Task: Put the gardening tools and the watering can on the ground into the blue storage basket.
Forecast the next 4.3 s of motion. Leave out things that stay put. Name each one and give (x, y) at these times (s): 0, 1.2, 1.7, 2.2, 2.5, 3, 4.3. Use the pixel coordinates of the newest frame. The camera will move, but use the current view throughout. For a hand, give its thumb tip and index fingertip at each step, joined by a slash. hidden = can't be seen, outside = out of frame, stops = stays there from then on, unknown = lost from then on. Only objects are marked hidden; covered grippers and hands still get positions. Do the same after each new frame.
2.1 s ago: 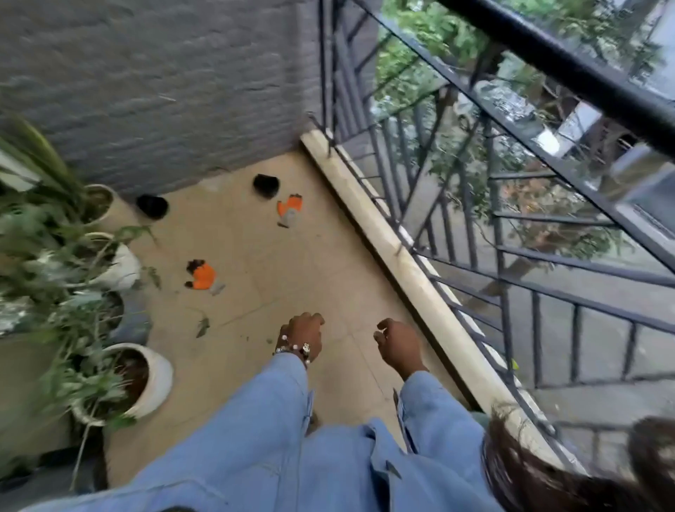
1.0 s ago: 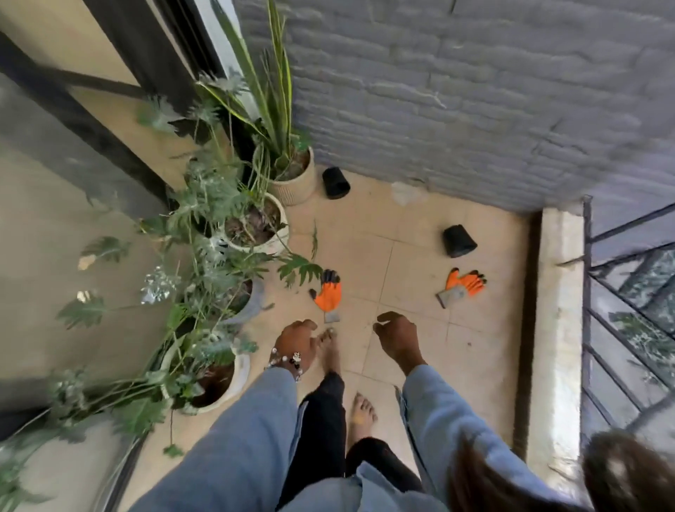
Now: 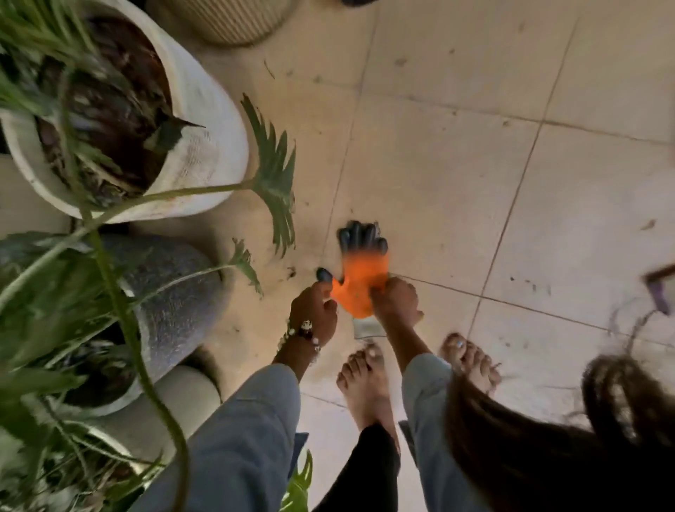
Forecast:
orange and grey gardening glove: (363, 281) outside (652, 202) outside hidden hidden hidden
left hand: (328, 299)/(324, 283) outside outside/(653, 166) outside unknown
right hand: (379, 285)/(386, 284) outside outside unknown

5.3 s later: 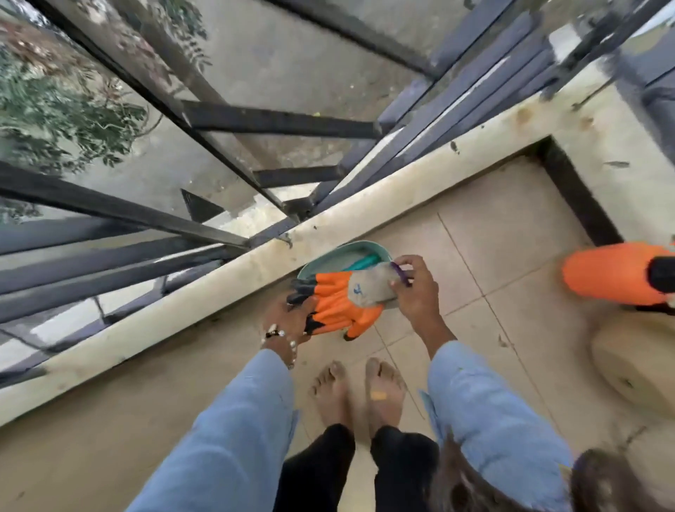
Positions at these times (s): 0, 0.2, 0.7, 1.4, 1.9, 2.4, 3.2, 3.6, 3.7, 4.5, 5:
orange and grey gardening glove: (343, 306) (339, 289) (332, 296) hidden hidden hidden hidden hidden hidden hidden hidden
orange and grey gardening glove: (350, 292) (343, 279) stops
left hand: (316, 295)/(307, 296) (313, 290)/(310, 286) (290, 339)/(286, 331) outside outside outside outside outside outside outside outside
right hand: (394, 283)/(394, 265) (381, 280)/(381, 255) (376, 327)/(368, 314) outside outside outside outside outside outside outside outside

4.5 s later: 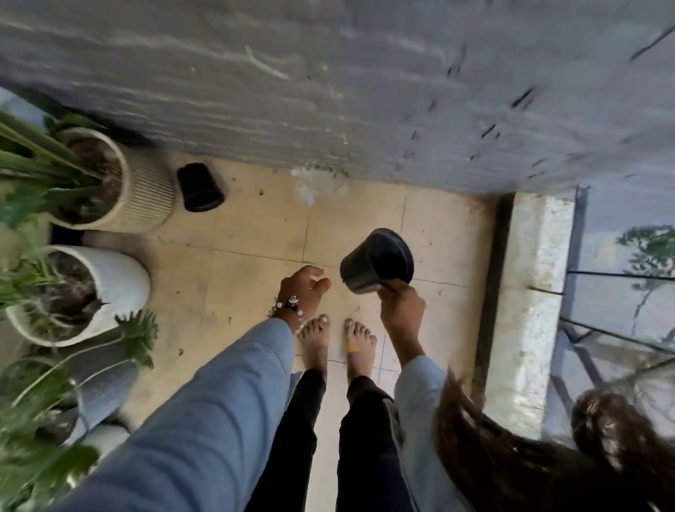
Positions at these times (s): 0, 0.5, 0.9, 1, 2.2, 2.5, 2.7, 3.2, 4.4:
small black plastic pot: (377, 262) (219, 354) outside outside outside outside outside outside outside
left hand: (328, 281)/(324, 277) (148, 458)/(151, 443) outside outside outside outside outside outside outside
right hand: (380, 287)/(378, 287) (252, 482)/(230, 442) outside outside outside outside outside outside outside

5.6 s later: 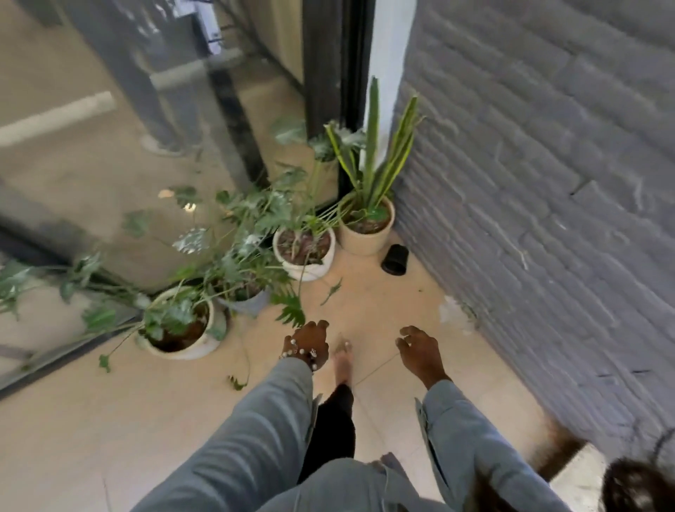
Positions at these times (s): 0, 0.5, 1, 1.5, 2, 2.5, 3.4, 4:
small black plastic pot: (395, 260) (395, 260) (395, 260) (384, 267) (361, 254) (265, 368) outside outside
left hand: (326, 339)/(326, 318) (366, 256)/(365, 246) (371, 267)/(368, 259) (373, 263)/(368, 258) (352, 248)/(344, 247) (258, 421)/(247, 412) outside outside
right hand: (397, 343)/(397, 337) (426, 265)/(425, 267) (402, 261)/(410, 254) (401, 256)/(402, 261) (384, 237)/(388, 248) (280, 354)/(267, 352) outside outside

